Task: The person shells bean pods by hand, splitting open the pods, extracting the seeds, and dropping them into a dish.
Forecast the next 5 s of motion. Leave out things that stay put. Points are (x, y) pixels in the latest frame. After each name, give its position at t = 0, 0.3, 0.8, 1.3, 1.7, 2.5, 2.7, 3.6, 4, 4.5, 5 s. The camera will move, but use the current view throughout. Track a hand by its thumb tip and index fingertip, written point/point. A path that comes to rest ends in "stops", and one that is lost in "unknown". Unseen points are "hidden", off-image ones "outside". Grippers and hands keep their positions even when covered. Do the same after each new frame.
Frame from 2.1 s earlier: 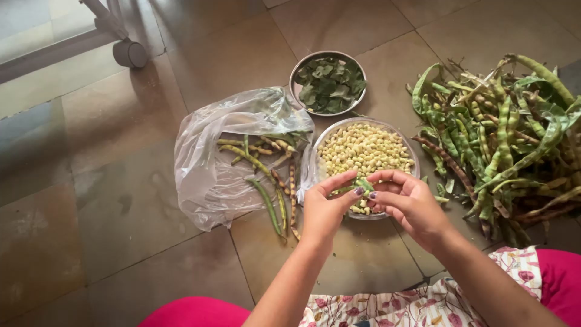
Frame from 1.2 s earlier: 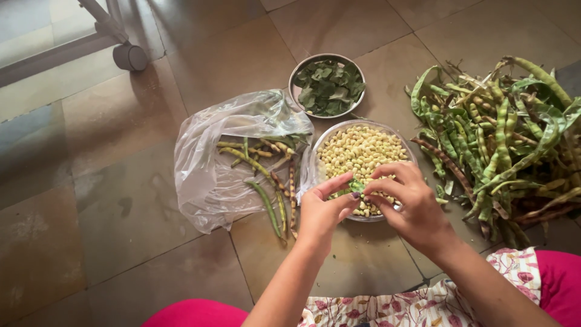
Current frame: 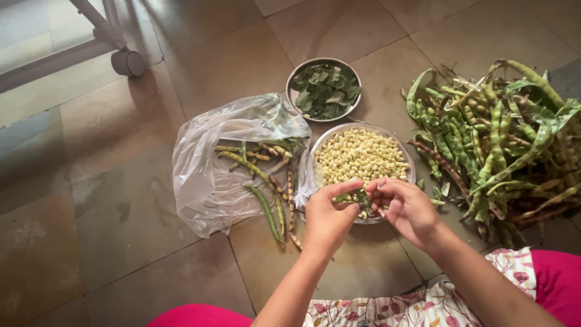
split green bean pod husk: (360, 197) (357, 203) (379, 190) hidden hidden hidden hidden hidden hidden hidden hidden
long dark green bean pod: (267, 210) (267, 210) (267, 210) hidden hidden (427, 228) (419, 229) (473, 260) (460, 256) (449, 254) (452, 224)
left hand: (356, 206)/(360, 182) (352, 213)/(351, 183) (353, 220)/(357, 186) (291, 199)/(288, 194) (337, 173)/(316, 165) (393, 203)/(384, 197) (381, 202)/(375, 195) (391, 201)/(385, 199) (377, 202)/(382, 196) (381, 202)/(380, 198) (382, 201)/(383, 188)
right hand: (386, 189)/(373, 189) (385, 177)/(375, 163) (392, 194)/(385, 195) (484, 173)/(476, 169) (456, 167)/(445, 164) (393, 180)/(391, 183) (390, 185)/(386, 185) (394, 179)/(389, 184) (392, 179)/(393, 193) (391, 178)/(389, 188) (397, 175)/(391, 179)

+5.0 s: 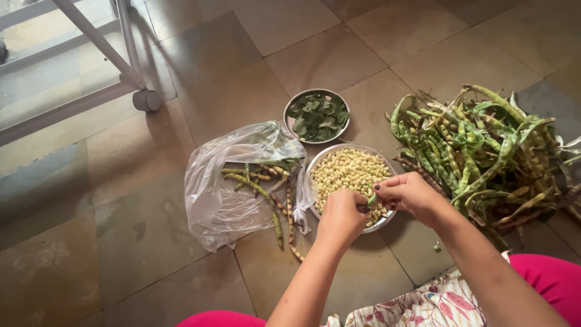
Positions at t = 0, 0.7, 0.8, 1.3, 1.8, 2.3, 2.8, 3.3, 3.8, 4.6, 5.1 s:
long dark green bean pod: (368, 205) (356, 217) (354, 215) (336, 206) (346, 208) (348, 207) (324, 196) (351, 194) (359, 194) stops
left hand: (364, 211)/(365, 200) (363, 202)/(363, 194) (359, 199)/(360, 192) (333, 187)/(334, 178) (362, 189)/(360, 205) (361, 189)/(364, 203) (328, 199)/(322, 203) (346, 202)/(353, 199) (357, 198)/(355, 195) (352, 202)/(359, 192) (364, 195)/(363, 189)
right hand: (379, 188)/(374, 193) (383, 184)/(370, 187) (384, 185)/(370, 187) (382, 184)/(379, 184) (370, 187)/(366, 188) (373, 187)/(368, 192) (424, 202)/(421, 186) (387, 185)/(376, 177) (371, 195)/(369, 189) (374, 198)/(366, 197) (376, 194)/(368, 200)

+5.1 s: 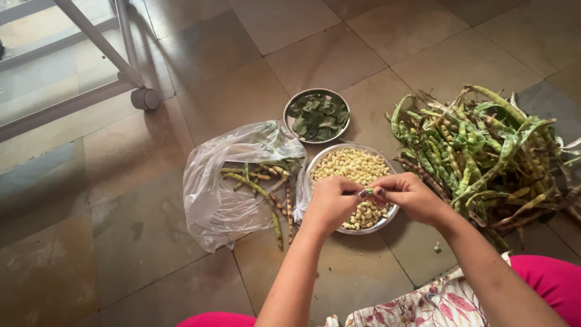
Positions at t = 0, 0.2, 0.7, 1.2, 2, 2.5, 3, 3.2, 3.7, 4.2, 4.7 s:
long dark green bean pod: (361, 193) (363, 192) (365, 185) (315, 167) (348, 186) (352, 190) (355, 193) (356, 191) (358, 190) (358, 184) (325, 170)
left hand: (363, 194)/(363, 187) (364, 194)/(363, 188) (360, 192)/(368, 187) (315, 167)/(322, 161) (340, 189)/(342, 183) (345, 198)/(349, 192) (347, 199)/(347, 196) (349, 198)/(349, 198) (351, 196)/(351, 198) (355, 181)/(357, 196) (324, 172)/(335, 179)
right hand: (375, 193)/(368, 199) (376, 189)/(373, 201) (382, 179)/(376, 186) (359, 206)/(351, 199) (363, 188)/(359, 179) (361, 193)/(360, 191) (362, 195)/(363, 202) (361, 192)/(366, 203) (364, 189)/(364, 202) (372, 180)/(367, 189) (364, 191)/(352, 190)

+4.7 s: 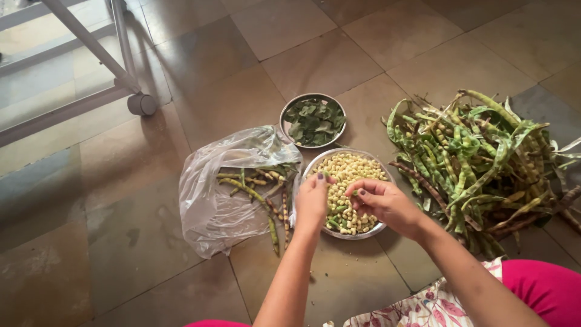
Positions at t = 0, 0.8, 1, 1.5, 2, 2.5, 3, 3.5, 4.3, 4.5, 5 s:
long dark green bean pod: (321, 175) (340, 184) (348, 193) (347, 195) (352, 196) (353, 189) (314, 175) (336, 183) (348, 197) (351, 196) (353, 194)
left hand: (320, 178)/(332, 184) (339, 186)/(333, 181) (348, 196)/(343, 193) (336, 205)/(341, 196) (346, 199)/(347, 200) (347, 190)/(350, 197) (312, 175)/(321, 175) (328, 192)/(336, 190) (348, 199)/(345, 200) (348, 196)/(349, 198) (349, 194)/(350, 201)
right hand: (360, 196)/(349, 195) (361, 189)/(350, 187) (360, 191)/(354, 187) (357, 195)/(355, 194) (358, 194)/(358, 204) (363, 185)/(359, 198) (350, 207)/(347, 200) (354, 192)/(351, 184) (358, 198)/(353, 201) (359, 195)/(355, 201) (361, 193)/(356, 201)

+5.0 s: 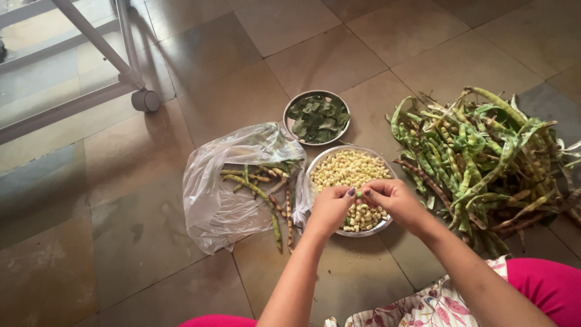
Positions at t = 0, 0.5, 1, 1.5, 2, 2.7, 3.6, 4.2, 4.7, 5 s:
long dark green bean pod: (357, 193) (341, 176) (321, 176) (351, 192) (353, 192) (357, 201) (323, 165) (340, 186) (350, 195) (353, 195)
left hand: (353, 192)/(354, 199) (342, 181)/(349, 183) (320, 180)/(330, 174) (350, 196)/(347, 192) (339, 200)/(348, 193) (346, 205)/(355, 202) (323, 171)/(329, 167) (332, 192)/(335, 188) (339, 200)/(346, 200) (341, 199)/(352, 198)
right hand: (365, 192)/(360, 199) (364, 185)/(358, 190) (351, 212)/(342, 198) (362, 191)/(356, 185) (361, 194)/(358, 186) (364, 200)/(366, 208) (358, 199)/(351, 194) (361, 193)/(355, 184) (355, 198)/(355, 193) (360, 197)/(356, 199)

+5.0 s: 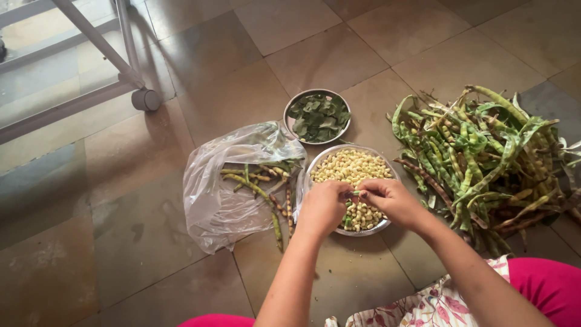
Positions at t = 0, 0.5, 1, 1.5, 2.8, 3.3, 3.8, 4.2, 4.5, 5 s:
long dark green bean pod: (354, 193) (357, 188) (349, 167) (340, 178) (351, 188) (378, 166) (358, 186) (377, 166) (359, 182) (359, 183)
left hand: (342, 197)/(353, 196) (354, 192)/(358, 197) (348, 173)/(356, 176) (341, 189)/(335, 177) (342, 191)/(344, 192) (386, 217)/(390, 216) (353, 190)/(353, 189) (404, 232)/(402, 209) (353, 188)/(351, 180) (355, 183)/(358, 190)
right hand: (361, 194)/(357, 197) (367, 189)/(360, 193) (368, 177)/(363, 183) (353, 202)/(349, 191) (359, 193)/(363, 192) (380, 172)/(380, 166) (370, 187)/(362, 177) (383, 170)/(379, 162) (372, 185)/(367, 177) (374, 187)/(364, 178)

